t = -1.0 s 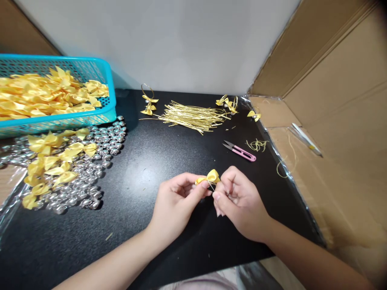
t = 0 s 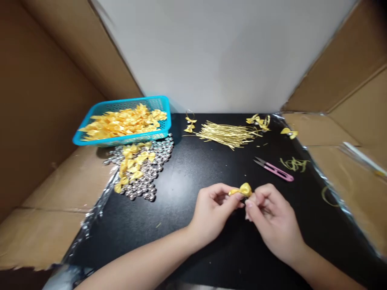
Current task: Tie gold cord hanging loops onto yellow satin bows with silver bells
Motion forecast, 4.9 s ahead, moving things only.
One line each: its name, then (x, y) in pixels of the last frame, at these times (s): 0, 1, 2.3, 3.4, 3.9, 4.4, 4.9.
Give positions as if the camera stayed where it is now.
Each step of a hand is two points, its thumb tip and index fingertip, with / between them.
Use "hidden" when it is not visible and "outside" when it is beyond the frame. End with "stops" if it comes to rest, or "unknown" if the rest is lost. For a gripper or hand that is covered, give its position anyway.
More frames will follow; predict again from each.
yellow satin bow with silver bell: (242, 191) (242, 191) (242, 192) (240, 187) (240, 191) (240, 193) (242, 205)
thin gold cord: hidden (244, 202) (244, 205) hidden hidden hidden (244, 213)
left hand: (248, 195)/(243, 198) (244, 197)/(242, 199) (245, 198)/(244, 200) (240, 194)/(241, 194) (242, 197)/(243, 198) (243, 200)/(242, 204) (244, 208)/(243, 212)
right hand: (248, 200)/(257, 209) (249, 207)/(265, 220) (246, 208)/(266, 222) (243, 206)/(247, 200) (243, 201)/(248, 198) (237, 201)/(243, 192) (240, 201)/(237, 197)

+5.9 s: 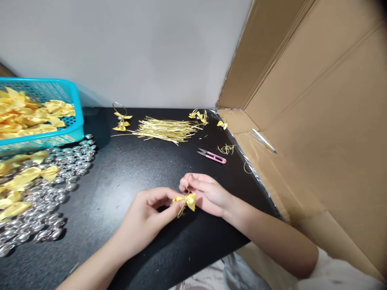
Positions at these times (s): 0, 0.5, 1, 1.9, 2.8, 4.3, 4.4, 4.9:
thin gold cord: (187, 192) (191, 191) (196, 187) (202, 182) (203, 181) (195, 180) (191, 182) (190, 186)
left hand: (189, 206)/(191, 208) (189, 204)/(188, 208) (193, 207)/(191, 211) (194, 206)/(191, 209) (194, 205)/(192, 212) (190, 196)/(187, 204) (191, 196)/(187, 205) (187, 195)/(183, 199)
right hand: (189, 175)/(192, 183) (191, 171)/(194, 171) (199, 169)/(201, 160) (210, 154)/(217, 150) (213, 150)/(218, 147) (199, 167)/(199, 167) (197, 172)/(195, 175) (190, 196)/(188, 198)

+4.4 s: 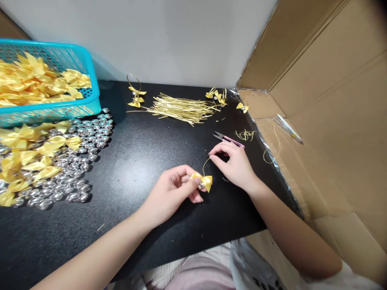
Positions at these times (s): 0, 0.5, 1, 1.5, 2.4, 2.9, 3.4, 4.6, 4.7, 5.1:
yellow satin bow with silver bell: (204, 182) (200, 182) (201, 182) (200, 181) (200, 181) (206, 178) (205, 189) (202, 179) (200, 178) (190, 170)
thin gold cord: (205, 164) (205, 169) (204, 174) (209, 164) (214, 164) (225, 160) (227, 167) (217, 164) (215, 166) (204, 158)
left hand: (206, 178)/(201, 186) (203, 177)/(197, 180) (199, 178)/(193, 183) (195, 178)/(191, 182) (197, 177)/(192, 181) (210, 180)/(209, 179) (211, 187)/(208, 194) (203, 181)/(203, 182) (202, 180)/(203, 183) (188, 173)/(191, 174)
right hand: (211, 155)/(209, 158) (204, 178)/(203, 179) (210, 171)/(208, 175) (226, 146)/(224, 141) (239, 129)/(235, 131) (262, 124)/(250, 125) (266, 114)/(256, 118) (237, 125)/(244, 121) (235, 127)/(244, 124) (217, 119)/(222, 114)

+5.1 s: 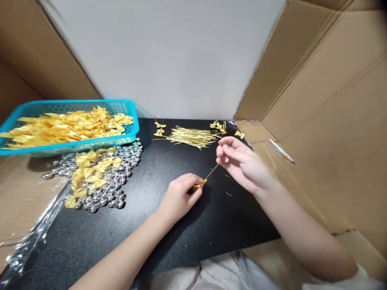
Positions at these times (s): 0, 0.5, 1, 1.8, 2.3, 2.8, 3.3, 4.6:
yellow satin bow with silver bell: (200, 184) (196, 188) (191, 192) stops
thin gold cord: (212, 172) (183, 171) (185, 172) (188, 171) stops
left hand: (199, 186)/(201, 187) (181, 193)/(183, 197) (193, 202)/(192, 187) (189, 208)/(191, 197) (189, 211)/(194, 196) (184, 213)/(191, 197) (193, 205)/(197, 191) (204, 220)/(193, 194)
right hand: (219, 145)/(222, 143) (184, 143)/(182, 145) (178, 148)/(176, 149) (198, 192)/(195, 192) (198, 194)/(194, 196) (201, 195)/(194, 196) (192, 182)/(187, 183) (188, 184)/(189, 186)

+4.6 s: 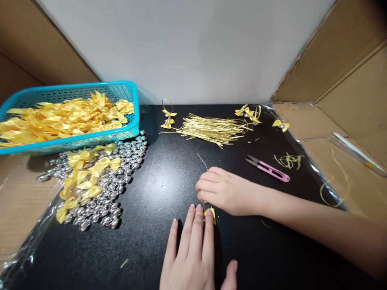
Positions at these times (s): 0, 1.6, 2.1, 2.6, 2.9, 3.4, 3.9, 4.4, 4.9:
thin gold cord: hidden hidden hidden (204, 120) (204, 112) (204, 116) (197, 152) (198, 163) (209, 160)
right hand: (204, 199)/(204, 200) (201, 155)/(202, 155) (204, 140)/(204, 130) (205, 127)/(208, 118) (209, 123)/(210, 115) (211, 114)/(213, 107) (205, 157)/(205, 159) (214, 164)/(210, 168) (227, 164)/(218, 169)

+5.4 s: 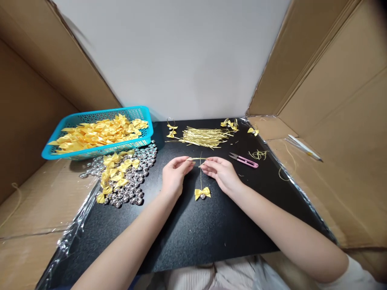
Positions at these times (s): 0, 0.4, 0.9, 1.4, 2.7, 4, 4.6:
thin gold cord: (199, 159) (200, 164) (200, 166) (201, 164) (208, 173) (207, 176) (207, 177)
left hand: (196, 159)/(189, 159) (197, 161)/(190, 164) (198, 162)/(190, 165) (197, 162)/(189, 163) (198, 171)/(201, 170) (196, 172)/(197, 176) (197, 173)/(199, 178)
right hand: (203, 161)/(207, 162) (202, 166)/(207, 165) (204, 163)/(209, 165) (202, 165)/(208, 166) (203, 165)/(206, 163) (199, 173)/(202, 172) (199, 171)/(202, 169)

